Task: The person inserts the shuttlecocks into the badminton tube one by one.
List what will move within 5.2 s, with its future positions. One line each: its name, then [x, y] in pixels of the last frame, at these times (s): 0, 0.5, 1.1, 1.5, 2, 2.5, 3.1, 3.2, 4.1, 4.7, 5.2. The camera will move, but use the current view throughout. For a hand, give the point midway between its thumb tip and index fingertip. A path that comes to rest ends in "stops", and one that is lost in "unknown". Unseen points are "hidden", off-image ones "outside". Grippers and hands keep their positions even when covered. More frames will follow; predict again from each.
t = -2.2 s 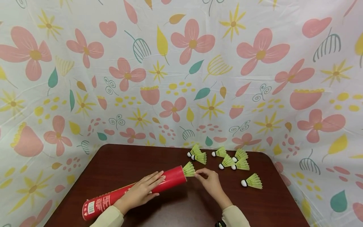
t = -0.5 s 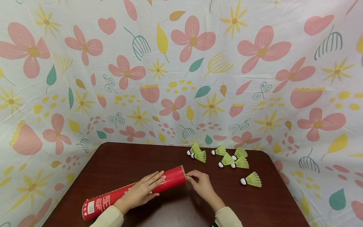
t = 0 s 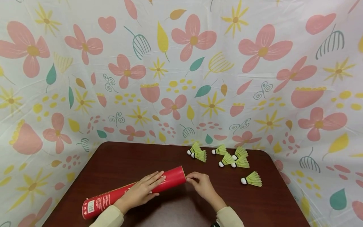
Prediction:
yellow shuttlecock: [252, 180] [252, 180] [252, 180] [252, 180] [252, 180] [252, 180] [252, 179] [251, 179] [241, 176] [231, 176] [216, 174]
right hand: [191, 180] [200, 179] [224, 173] [239, 170] [254, 169] [263, 171] [266, 181] [265, 181] [253, 180] [242, 179] [226, 177]

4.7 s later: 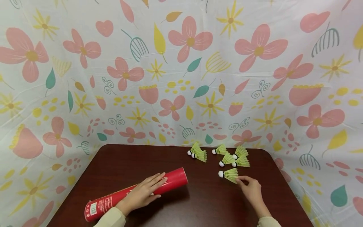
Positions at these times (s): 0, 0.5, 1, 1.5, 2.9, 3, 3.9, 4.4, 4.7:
yellow shuttlecock: [229, 175] [214, 172] [199, 173] [194, 175] hidden hidden hidden hidden hidden
right hand: [242, 178] [226, 176] [212, 176] [203, 179] [194, 182] [194, 182] [206, 167] [211, 160] [210, 159]

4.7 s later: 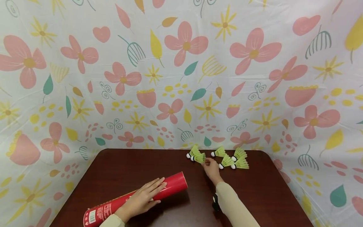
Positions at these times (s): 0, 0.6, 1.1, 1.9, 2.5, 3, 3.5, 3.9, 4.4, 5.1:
yellow shuttlecock: [199, 158] [198, 159] [199, 162] [197, 163] [191, 166] [188, 171] [185, 174] [184, 174] [183, 176] hidden
right hand: [209, 161] [208, 162] [211, 163] [209, 165] [205, 168] [200, 172] [196, 177] [193, 177] [190, 180] [189, 181]

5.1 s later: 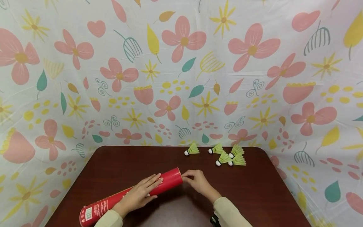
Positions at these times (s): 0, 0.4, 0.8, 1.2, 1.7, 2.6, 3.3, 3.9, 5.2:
yellow shuttlecock: [223, 159] [223, 159] [223, 159] [223, 159] [223, 159] [220, 161] [213, 161] [203, 162] [186, 171]
right hand: [186, 179] [192, 177] [203, 166] [217, 157] [231, 155] [231, 161] [225, 163] [215, 163] [197, 174]

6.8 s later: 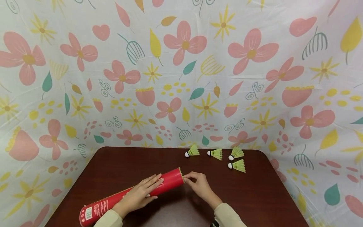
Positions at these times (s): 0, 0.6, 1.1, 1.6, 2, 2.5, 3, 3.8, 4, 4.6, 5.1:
yellow shuttlecock: [237, 166] [237, 166] [237, 166] [237, 166] [237, 166] [237, 166] [236, 165] [230, 166] [228, 165] [216, 164] [204, 165]
right hand: [188, 179] [189, 180] [201, 174] [224, 164] [239, 162] [250, 164] [249, 169] [243, 170] [240, 169] [228, 168] [216, 170]

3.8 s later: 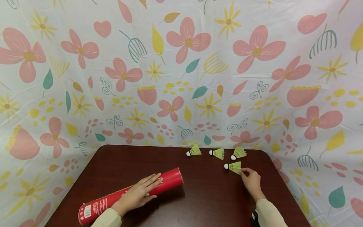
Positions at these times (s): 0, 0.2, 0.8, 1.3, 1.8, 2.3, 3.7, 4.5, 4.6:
yellow shuttlecock: [234, 167] [231, 166] [219, 165] [207, 166] [195, 170] [190, 172] [185, 175] hidden hidden
right hand: [245, 171] [243, 170] [230, 168] [219, 170] [208, 174] [200, 177] [192, 179] [189, 179] [189, 180]

